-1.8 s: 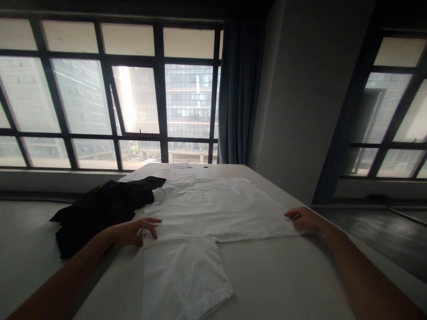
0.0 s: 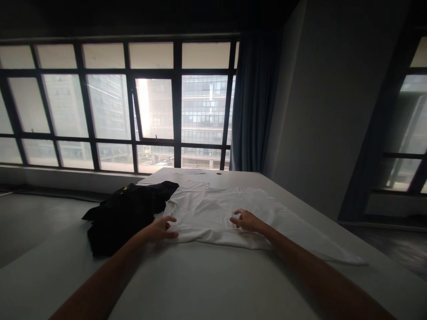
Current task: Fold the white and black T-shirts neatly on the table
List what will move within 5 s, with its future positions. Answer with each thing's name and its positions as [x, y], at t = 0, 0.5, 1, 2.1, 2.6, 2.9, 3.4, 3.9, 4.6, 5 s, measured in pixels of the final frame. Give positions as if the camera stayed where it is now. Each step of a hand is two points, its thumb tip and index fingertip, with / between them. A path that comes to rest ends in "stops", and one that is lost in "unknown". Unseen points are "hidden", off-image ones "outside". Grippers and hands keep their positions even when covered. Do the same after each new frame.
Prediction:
white T-shirt: [220, 216] [228, 217] [235, 219] [237, 226] [233, 217] [232, 217] [235, 218] [242, 230] [246, 230] [245, 227]
left hand: [179, 234]/[176, 224] [169, 234]/[169, 226] [170, 239]/[179, 223] [181, 223]/[182, 222] [172, 208]/[169, 200] [169, 233]/[161, 226] [168, 242]/[175, 224] [172, 247]/[173, 236] [202, 215]/[199, 214] [192, 207]/[191, 201]
right hand: [230, 219]/[234, 215] [286, 244]/[286, 242] [305, 244]/[306, 240] [327, 248]/[326, 242] [302, 212]/[308, 206] unknown

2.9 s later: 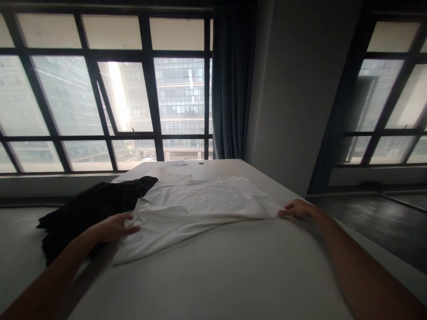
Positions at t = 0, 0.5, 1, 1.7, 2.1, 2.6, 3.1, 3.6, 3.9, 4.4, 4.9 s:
white T-shirt: [207, 204] [209, 204] [216, 215] [220, 214] [220, 211] [216, 210] [209, 211] stops
left hand: [139, 229]/[133, 223] [137, 237]/[148, 219] [141, 242]/[146, 231] [175, 206]/[174, 206] [166, 199]/[166, 194] [167, 236]/[170, 219] [148, 227]/[142, 220] [153, 229]/[148, 219] [149, 228]/[155, 216] [146, 234]/[156, 223] [149, 229]/[156, 224]

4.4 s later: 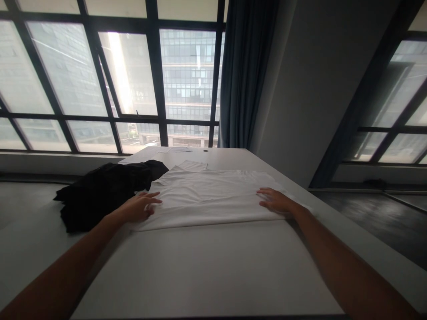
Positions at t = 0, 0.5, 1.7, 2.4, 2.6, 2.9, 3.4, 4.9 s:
left hand: [154, 212]/[162, 203] [157, 208]/[162, 204] [189, 155]/[187, 155] [165, 203]/[169, 202] [164, 198]/[166, 195] [164, 204]/[172, 192] [143, 223]/[145, 213] [165, 196]/[162, 205]
right hand: [259, 203]/[255, 194] [254, 201]/[252, 197] [250, 195]/[254, 198] [255, 199]/[253, 196] stops

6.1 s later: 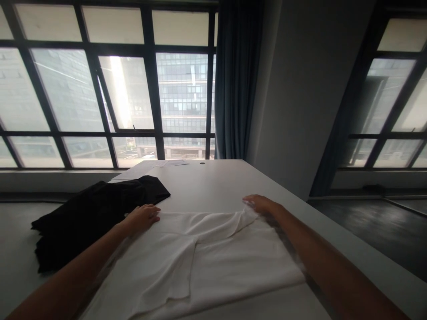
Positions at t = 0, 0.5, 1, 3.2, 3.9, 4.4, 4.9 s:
white T-shirt: [210, 253] [217, 254] [213, 249] [214, 215] [215, 218] stops
left hand: [159, 216]/[161, 211] [156, 209]/[152, 213] [148, 201]/[146, 204] [131, 230]/[129, 224] [134, 239]/[135, 227] [125, 251]/[132, 233] [153, 228]/[150, 219]
right hand: [252, 210]/[242, 202] [284, 225]/[286, 223] [274, 203]/[275, 203] [301, 223]/[300, 218] unknown

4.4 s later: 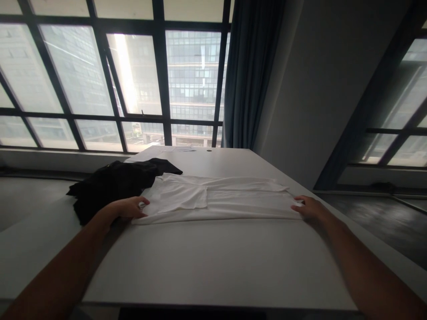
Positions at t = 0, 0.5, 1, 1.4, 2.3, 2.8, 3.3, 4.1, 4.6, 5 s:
white T-shirt: [219, 197] [219, 198] [218, 198] [218, 199] [218, 198] [216, 198] [217, 202] [217, 195] [240, 195] [235, 196]
left hand: [145, 217]/[148, 205] [167, 202]/[163, 195] [160, 201]/[158, 199] [171, 180]/[166, 178] [178, 209]/[179, 204] [173, 199]/[170, 203] [179, 174]/[179, 172] [196, 201]/[195, 190] [213, 197]/[215, 189] [186, 177]/[191, 175]

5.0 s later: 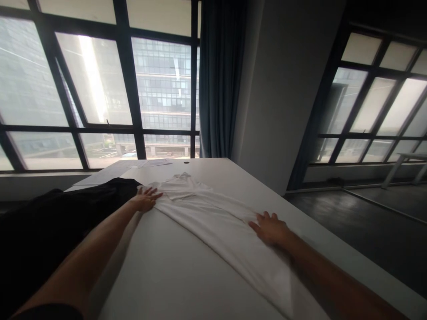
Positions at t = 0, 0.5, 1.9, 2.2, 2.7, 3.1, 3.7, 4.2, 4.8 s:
white T-shirt: [213, 218] [193, 242] [179, 209] [180, 215] [181, 222] [181, 226] [177, 230] [183, 233] [182, 235]
left hand: [155, 201]/[162, 196] [161, 210]/[161, 206] [161, 219]/[163, 211] [159, 217]/[161, 212] [146, 249]/[153, 236] outside/[143, 281] [110, 309]/[109, 305] outside [139, 280]/[149, 277]
right hand: [250, 221]/[257, 219] [228, 240]/[226, 232] [182, 184]/[185, 181] [183, 200]/[186, 194] [208, 232]/[209, 219] [212, 228]/[213, 222] [210, 228]/[214, 230] [224, 234]/[220, 225] [229, 266]/[214, 254]

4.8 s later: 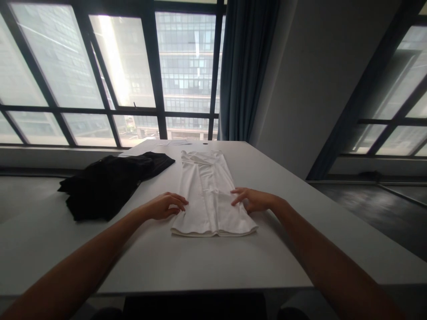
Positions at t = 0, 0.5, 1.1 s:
left hand: [181, 211]/[186, 212] [179, 198]/[180, 197] [179, 198]/[181, 183]
right hand: [244, 214]/[232, 206] [241, 187]/[237, 195] [232, 191]/[226, 180]

